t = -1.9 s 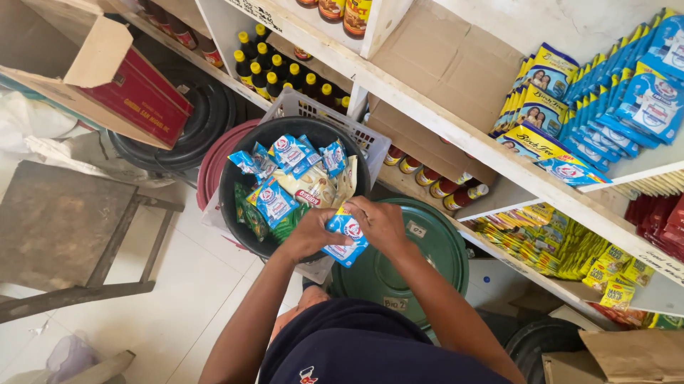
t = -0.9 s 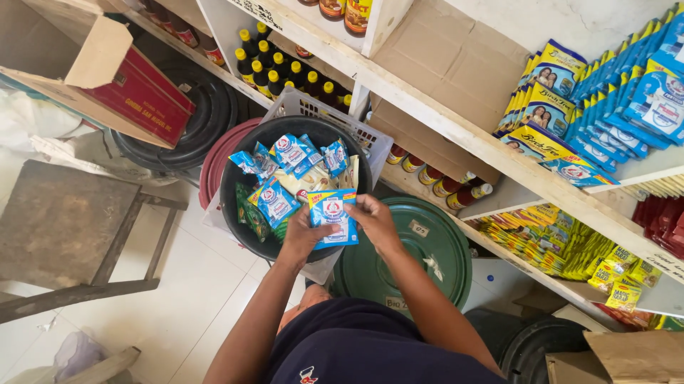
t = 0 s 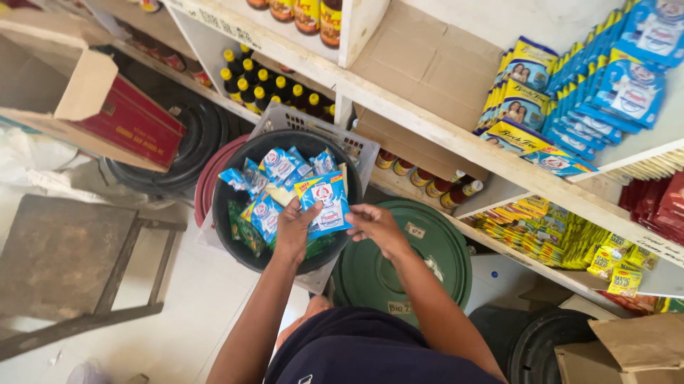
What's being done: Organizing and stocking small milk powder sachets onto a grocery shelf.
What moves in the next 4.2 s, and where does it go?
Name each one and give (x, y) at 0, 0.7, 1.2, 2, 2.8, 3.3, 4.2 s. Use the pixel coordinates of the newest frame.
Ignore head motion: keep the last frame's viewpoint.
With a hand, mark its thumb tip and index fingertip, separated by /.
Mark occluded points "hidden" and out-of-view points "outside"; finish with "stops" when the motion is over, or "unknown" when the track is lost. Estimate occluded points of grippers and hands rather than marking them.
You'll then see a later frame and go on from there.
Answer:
blue Bear Brand milk sachet: (325, 204) (365, 165) (365, 164) (357, 172) (370, 165) (378, 153) (566, 74)
left hand: (321, 205)/(318, 195) (360, 169)/(358, 163) (359, 167)/(358, 164) (353, 174)/(349, 169) (368, 165)/(369, 151) (388, 160)/(384, 145) (579, 58)/(575, 54)
right hand: (349, 215)/(346, 212) (397, 174)/(391, 172) (400, 178)/(396, 176) (391, 184)/(387, 182) (390, 173)/(387, 172) (408, 172)/(403, 175) (630, 116)/(621, 119)

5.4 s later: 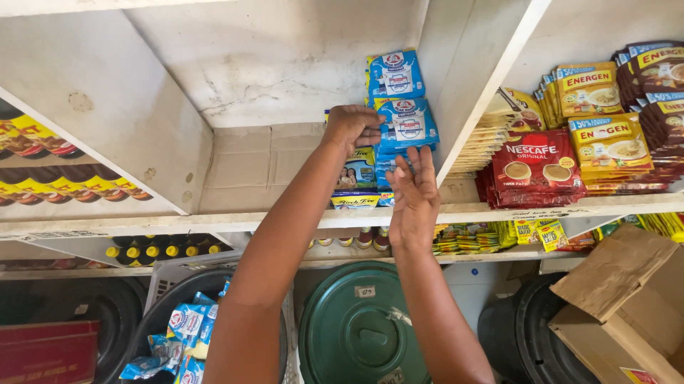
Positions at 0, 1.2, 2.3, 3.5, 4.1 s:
blue Bear Brand milk sachet: hidden hidden (216, 312) (210, 382) outside
left hand: (384, 118)/(379, 115) (243, 241)/(247, 238) (235, 312)/(226, 313) outside outside
right hand: (399, 172)/(424, 147) (284, 290)/(281, 268) outside (221, 351)/(221, 343) (216, 343)/(225, 338)

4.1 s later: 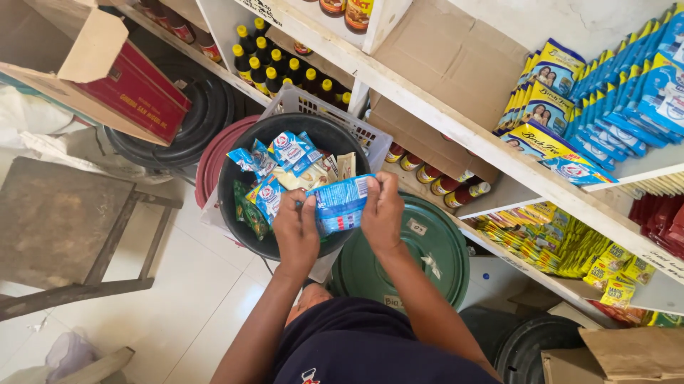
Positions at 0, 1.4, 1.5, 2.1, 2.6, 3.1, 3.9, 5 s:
blue Bear Brand milk sachet: (341, 205) (339, 204) (341, 203) (332, 213) (333, 216) (329, 229) (339, 229) (361, 243)
left hand: (313, 199)/(310, 202) (323, 231)/(324, 239) (327, 232)/(315, 229) (320, 213)/(320, 205) (329, 224)/(319, 206) (308, 221)/(303, 207) (316, 210)/(324, 215) (359, 242)/(358, 236)
right hand: (372, 179)/(375, 180) (365, 177)/(369, 180) (368, 177)/(372, 179) (351, 197)/(356, 189) (347, 198)/(343, 203) (341, 216)/(339, 213) (363, 200)/(353, 206) (367, 241)/(366, 236)

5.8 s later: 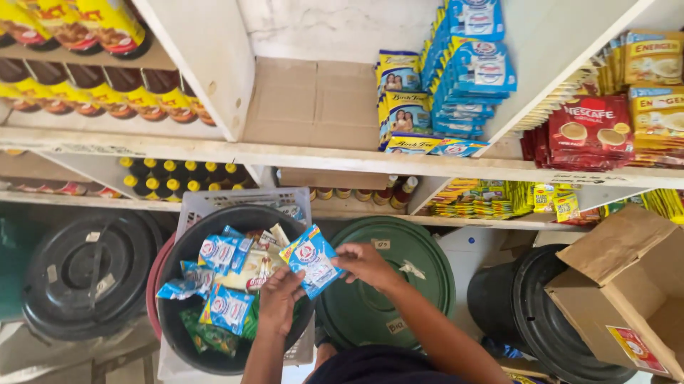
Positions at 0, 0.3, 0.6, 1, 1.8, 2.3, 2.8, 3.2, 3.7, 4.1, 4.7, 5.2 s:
blue Bear Brand milk sachet: (312, 261) (330, 208) (353, 160) (392, 103) outside outside (488, 7) (489, 19) stops
blue Bear Brand milk sachet: (217, 253) (217, 253) (217, 253) (217, 253) (217, 253) (217, 253) (217, 253) (217, 253) (217, 253) (217, 253) (233, 249) (292, 283)
left hand: (300, 272)/(301, 262) (314, 220)/(312, 208) (334, 168)/(332, 162) (367, 113)/(364, 107) outside outside outside (427, 36)/(425, 40) (264, 232)/(266, 229) (241, 290)/(239, 289) (231, 258)/(226, 246) (274, 312)/(281, 286)
right hand: (333, 262)/(332, 260) (357, 219)/(351, 213) (388, 170)/(384, 161) (435, 114)/(435, 112) (532, 16)/(535, 5) (527, 21)/(534, 7) (507, 44)/(518, 16) (414, 140)/(422, 102) (328, 269)/(319, 263) (319, 315)/(311, 313) (317, 326)/(310, 323) (301, 260)/(297, 261)

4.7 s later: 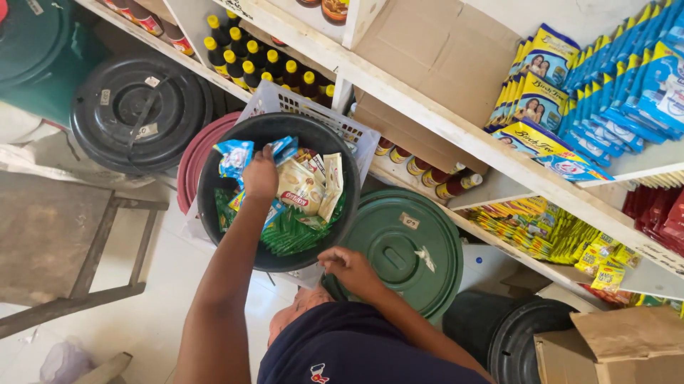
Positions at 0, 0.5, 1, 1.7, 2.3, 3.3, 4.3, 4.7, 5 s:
blue Bear Brand milk sachet: (273, 153) (327, 216) (336, 226) (331, 238) (353, 231) (331, 223) (343, 244) (364, 232) (380, 215)
left hand: (268, 160)/(267, 146) (302, 236)/(320, 216) (316, 211)/(318, 206) (324, 225)/(324, 217) (342, 226)/(337, 223) (329, 242)/(325, 231) (324, 252)/(321, 256) (351, 251)/(352, 240) (365, 236)/(367, 227)
right hand: (327, 264)/(321, 258) (343, 198)/(336, 196) (346, 217)/(343, 199) (350, 224)/(345, 225) (374, 204)/(376, 201) (340, 216)/(336, 209) (344, 213)/(348, 210) (355, 199)/(367, 198) (459, 163)/(448, 159)

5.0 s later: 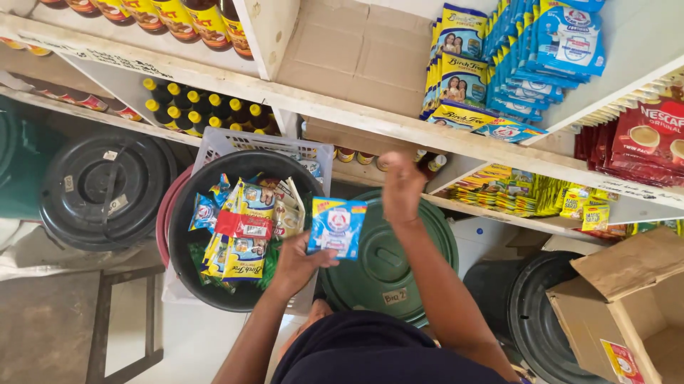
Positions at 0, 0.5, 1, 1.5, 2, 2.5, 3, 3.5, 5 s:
blue Bear Brand milk sachet: (337, 228) (355, 166) (436, 79) (570, 35) (573, 36) (569, 39) (570, 38) (594, 26) (594, 26)
left hand: (333, 251)/(334, 242) (367, 190)/(364, 176) (436, 79)/(433, 76) (571, 15)/(557, 18) (576, 18)/(560, 17) (576, 12)/(559, 17) (572, 9)/(559, 14) (504, 3)/(495, 10) (302, 229)/(304, 226)
right hand: (392, 160)/(384, 159) (381, 182)/(378, 179) (482, 106)/(484, 90) (610, 84)/(617, 58) (615, 86)/(623, 61) (587, 92)/(614, 67) (569, 99)/(595, 72) (502, 121)/(516, 96) (348, 199)/(333, 200)

